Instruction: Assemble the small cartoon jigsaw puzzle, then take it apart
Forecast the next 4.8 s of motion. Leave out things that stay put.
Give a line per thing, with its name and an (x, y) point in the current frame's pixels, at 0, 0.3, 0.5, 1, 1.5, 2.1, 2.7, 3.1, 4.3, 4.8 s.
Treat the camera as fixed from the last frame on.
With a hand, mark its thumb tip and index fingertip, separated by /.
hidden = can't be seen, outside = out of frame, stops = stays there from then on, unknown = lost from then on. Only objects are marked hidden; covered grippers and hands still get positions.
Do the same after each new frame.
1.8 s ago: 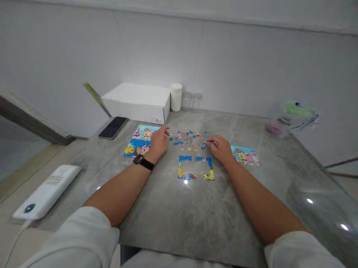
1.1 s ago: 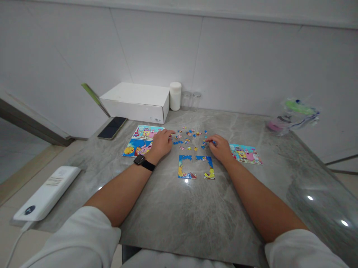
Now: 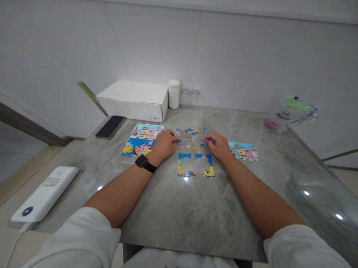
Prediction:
small pink patterned jigsaw piece: hidden hidden hidden hidden hidden hidden (196, 127) (195, 129) (203, 166) (200, 163)
left hand: (173, 141)/(180, 141) (172, 140)/(178, 137) (170, 138)/(176, 132) (167, 135)/(169, 122) (166, 135)/(169, 123) (166, 135)/(170, 123) (167, 135)/(171, 123) (168, 135)/(171, 123) (193, 160)/(192, 163) (194, 166)/(193, 169)
right hand: (209, 141)/(203, 141) (209, 141)/(203, 139) (203, 141)/(198, 139) (192, 133)/(185, 132) (198, 131)/(193, 130) (195, 130)/(189, 129) (196, 128)/(193, 127) (193, 132)/(194, 129) (202, 167)/(204, 165) (201, 164)/(200, 162)

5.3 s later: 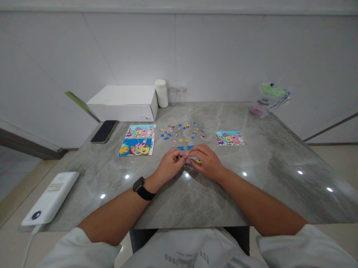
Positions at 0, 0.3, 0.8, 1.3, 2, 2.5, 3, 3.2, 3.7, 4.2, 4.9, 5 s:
left hand: (186, 156)/(185, 161) (186, 157)/(185, 161) (183, 163)/(185, 161) (185, 166)/(187, 165) (186, 167)/(189, 167) (184, 167)/(192, 166) (182, 159)/(187, 157) (176, 144)/(179, 143) (169, 141)/(171, 138) (168, 144)/(171, 141) (166, 140)/(168, 135) (164, 138)/(166, 133)
right hand: (189, 160)/(185, 158) (190, 159)/(186, 158) (194, 161)/(193, 161) (193, 165)/(192, 165) (192, 165)/(191, 166) (200, 154)/(197, 154) (200, 152)/(196, 152) (202, 143)/(198, 143) (205, 137)/(202, 137) (211, 138)/(207, 138) (209, 137)/(205, 137) (209, 137)/(205, 137)

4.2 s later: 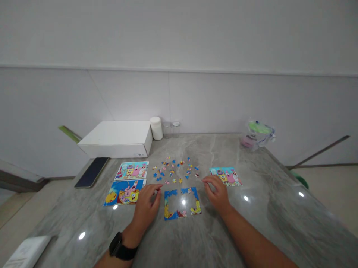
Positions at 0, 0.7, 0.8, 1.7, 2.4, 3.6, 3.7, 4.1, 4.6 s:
small multicolored jigsaw edge piece: hidden hidden hidden hidden hidden (172, 171) (171, 171) (171, 170) (185, 187)
left hand: (160, 191)/(164, 187) (158, 185)/(161, 179) (157, 182)/(160, 176) (154, 178)/(154, 172) (157, 181)/(156, 174) (162, 183)/(164, 179) (161, 182)/(163, 179) (159, 180)/(162, 177) (167, 187)/(169, 183)
right hand: (206, 183)/(202, 183) (203, 180)/(200, 180) (203, 181)/(200, 180) (203, 181)/(200, 175) (200, 183)/(197, 174) (175, 172)/(170, 172) (174, 172)/(170, 172) (176, 173)/(173, 173) (185, 190)/(187, 187)

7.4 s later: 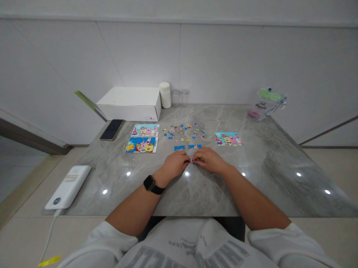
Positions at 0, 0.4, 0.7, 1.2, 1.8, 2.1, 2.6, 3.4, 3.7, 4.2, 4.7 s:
left hand: (188, 163)/(191, 163) (188, 163)/(191, 163) (188, 163)/(191, 163) (190, 163)/(193, 163) (191, 163)/(193, 163) (191, 163)/(194, 163) (179, 154)/(183, 149) (175, 159)/(179, 151) (176, 159)/(179, 152) (180, 163)/(181, 151) (180, 164)/(182, 151)
right hand: (195, 162)/(193, 162) (196, 163)/(192, 163) (200, 157)/(196, 157) (200, 160)/(197, 159) (200, 161)/(197, 159) (199, 161)/(196, 160) (199, 161)/(195, 161) (202, 156)/(197, 152) stops

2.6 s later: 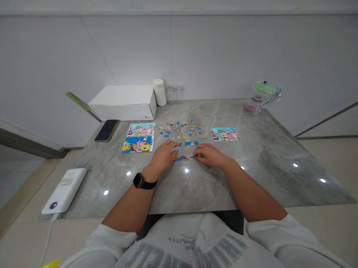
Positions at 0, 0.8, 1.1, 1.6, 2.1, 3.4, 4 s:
left hand: (176, 152)/(180, 147) (173, 157)/(176, 149) (173, 157)/(176, 149) (177, 161)/(178, 148) (177, 161)/(179, 149) (178, 160)/(179, 150) (171, 141)/(172, 141)
right hand: (196, 158)/(192, 158) (200, 152)/(193, 149) (199, 154)/(194, 150) (199, 153)/(194, 150) (198, 154)/(193, 149) (192, 150)/(189, 144) (200, 142)/(197, 139)

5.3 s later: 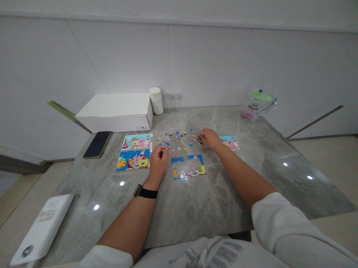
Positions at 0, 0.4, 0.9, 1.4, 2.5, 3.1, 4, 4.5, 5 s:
small blue jigsaw piece: hidden hidden hidden (191, 133) (189, 149) (184, 157) (190, 150) (188, 156) (188, 156)
left hand: (167, 149)/(169, 151) (167, 149)/(169, 151) (167, 148)/(169, 151) (167, 148)/(169, 150) (176, 157)/(178, 155) (180, 164)/(182, 162) (182, 164)/(184, 161) stops
right hand: (203, 137)/(197, 139) (199, 140)/(193, 141) (187, 137)/(182, 136) (194, 135)/(189, 134) (192, 149)/(191, 149) (186, 157)/(184, 158) (190, 150)/(188, 151) (191, 156)/(189, 155) (191, 155)/(188, 155)

